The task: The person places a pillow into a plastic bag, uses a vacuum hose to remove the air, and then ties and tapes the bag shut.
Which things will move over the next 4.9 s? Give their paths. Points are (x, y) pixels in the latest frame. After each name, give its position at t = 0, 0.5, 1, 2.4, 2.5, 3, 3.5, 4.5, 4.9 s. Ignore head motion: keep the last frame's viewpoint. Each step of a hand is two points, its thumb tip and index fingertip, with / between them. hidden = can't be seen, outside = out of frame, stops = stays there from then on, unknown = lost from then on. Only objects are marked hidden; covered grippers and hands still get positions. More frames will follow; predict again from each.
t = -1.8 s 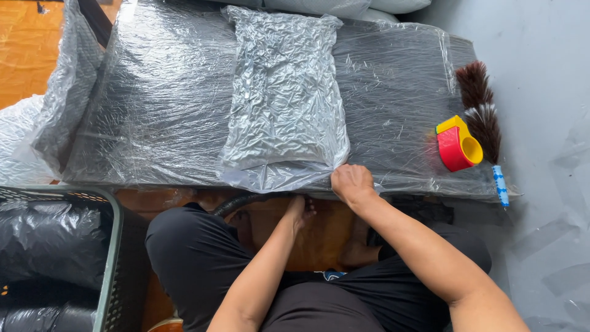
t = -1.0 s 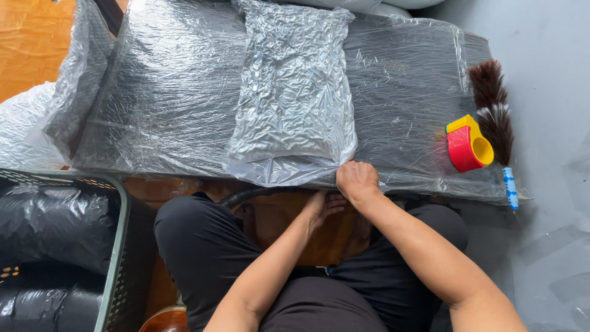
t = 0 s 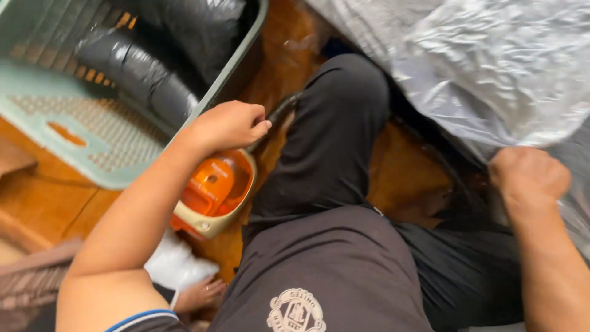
white pillow in clear plastic bag: (512, 60) (466, 92) (545, 71) outside outside outside outside outside outside
left hand: (268, 124)/(251, 132) (209, 217)/(203, 198) (203, 205)/(205, 205) outside outside outside/(581, 7) outside outside (510, 178)/(493, 175)
right hand: (514, 164)/(515, 167) (474, 166)/(481, 171) (523, 182)/(520, 185) (477, 153)/(466, 158) (469, 154)/(477, 162) (479, 150)/(456, 159) (552, 154)/(573, 188) (499, 175)/(472, 188) (507, 174)/(473, 186)

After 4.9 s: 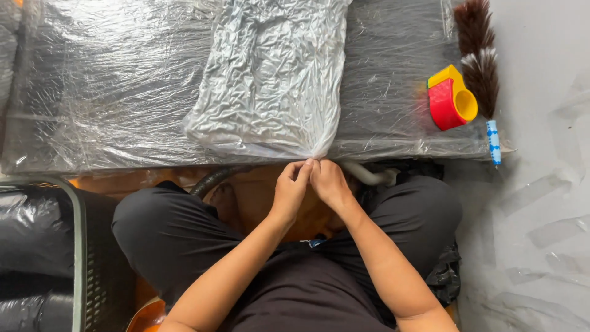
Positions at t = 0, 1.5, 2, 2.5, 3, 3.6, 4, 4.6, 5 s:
white pillow in clear plastic bag: (275, 69) (278, 67) (279, 68) (278, 68) (278, 68) (277, 66) (278, 63) (290, 69) (301, 75)
left hand: (310, 161)/(310, 163) (322, 166)/(323, 169) (321, 166)/(326, 170) (318, 166)/(324, 174) (315, 167)/(323, 177) (316, 164)/(321, 181) (320, 168)/(325, 170) (317, 170)/(321, 177) (317, 171)/(320, 177)
right hand: (309, 158)/(312, 179) (322, 175)/(325, 179) (320, 185)/(324, 168) (320, 194)/(324, 166) (322, 193)/(320, 173) (319, 169)/(322, 171) (313, 169)/(315, 167) (489, 175)/(484, 177) (550, 242)/(550, 243)

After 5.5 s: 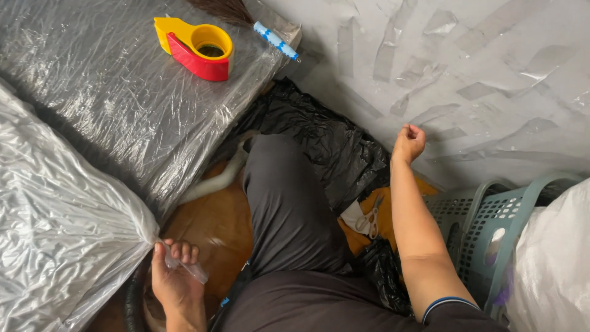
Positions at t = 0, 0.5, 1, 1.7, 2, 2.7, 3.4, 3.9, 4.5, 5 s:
white pillow in clear plastic bag: (51, 221) (70, 217) (77, 218) (85, 220) (70, 224) (8, 247) (13, 247) (19, 245) (22, 244) (14, 240)
strip of clear tape: (507, 138) (507, 138) (507, 138) (507, 138) (504, 140) (188, 193) (140, 259) (146, 248) (136, 257) (163, 238)
right hand: (407, 126)/(409, 126) (454, 112)/(460, 115) (462, 133)/(466, 130) (462, 146)/(478, 161) (482, 148)/(484, 144) (202, 224)/(198, 212) (152, 272)/(141, 256) (165, 263)/(151, 253) (158, 270)/(145, 262) (171, 247)/(160, 241)

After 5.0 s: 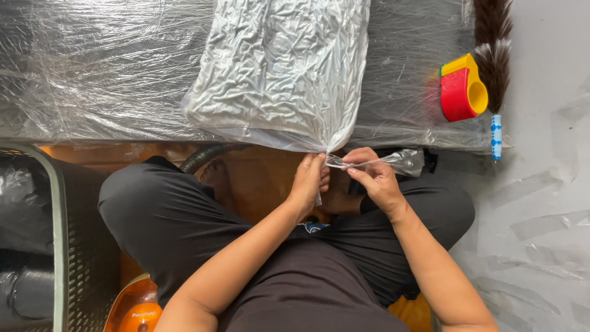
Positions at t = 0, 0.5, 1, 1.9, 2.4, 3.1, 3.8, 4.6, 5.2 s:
white pillow in clear plastic bag: (284, 65) (281, 71) (277, 75) (276, 72) (280, 58) (279, 78) (278, 79) (276, 84) (273, 82)
strip of clear tape: (373, 161) (362, 180) (323, 167) (270, 170) (237, 170) (350, 182) (281, 170) (324, 177) (291, 172)
left hand: (324, 154)/(325, 161) (321, 157)/(319, 161) (318, 161)/(317, 171) (306, 171)/(309, 174) (312, 170)/(315, 172) (313, 179)/(311, 174) (309, 180)/(309, 175) (305, 181)/(306, 176) (307, 182)/(309, 184)
right hand: (350, 168)/(345, 158) (353, 177)/(353, 169) (317, 169)/(314, 166) (321, 185)/(336, 191) (264, 177)/(259, 164) (350, 180)/(351, 177) (295, 162)/(294, 166) (331, 182)/(330, 176) (283, 166)/(269, 172)

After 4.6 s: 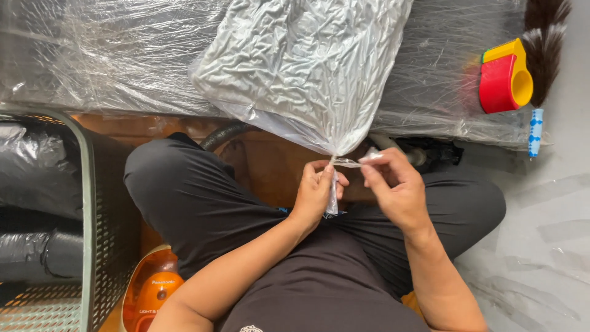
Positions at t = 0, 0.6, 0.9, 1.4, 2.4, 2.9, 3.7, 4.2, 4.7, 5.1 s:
strip of clear tape: (355, 161) (314, 155) (302, 158) (303, 167) (348, 167) (337, 161) (319, 163) (335, 164) (340, 162) (344, 165)
left hand: (329, 165)/(330, 160) (331, 166)/(332, 168) (329, 166)/(328, 164) (327, 167)/(327, 160) (332, 167)/(334, 164) (334, 166)/(336, 168) (339, 170)/(337, 164) (341, 174)/(330, 159) (346, 170)/(335, 159) (334, 167)/(340, 165)
right hand: (358, 168)/(358, 161) (305, 149)/(290, 154) (302, 148)/(285, 155) (308, 177)/(313, 148) (364, 170)/(357, 163) (349, 162)/(345, 159) (323, 173)/(335, 160) (341, 157)/(342, 157) (345, 162)/(345, 159) (356, 158)/(354, 155)

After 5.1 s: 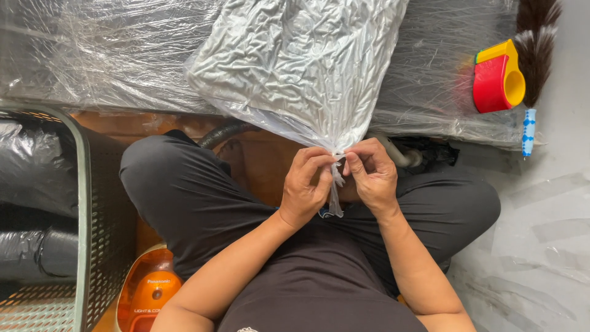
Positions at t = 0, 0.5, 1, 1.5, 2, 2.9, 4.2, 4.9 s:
left hand: (328, 163)/(333, 161) (337, 161)/(337, 159) (334, 160)/(337, 157) (335, 162)/(339, 157) (336, 162)/(335, 158) (343, 165)/(346, 157) (346, 164)/(345, 161) (334, 166)/(335, 161)

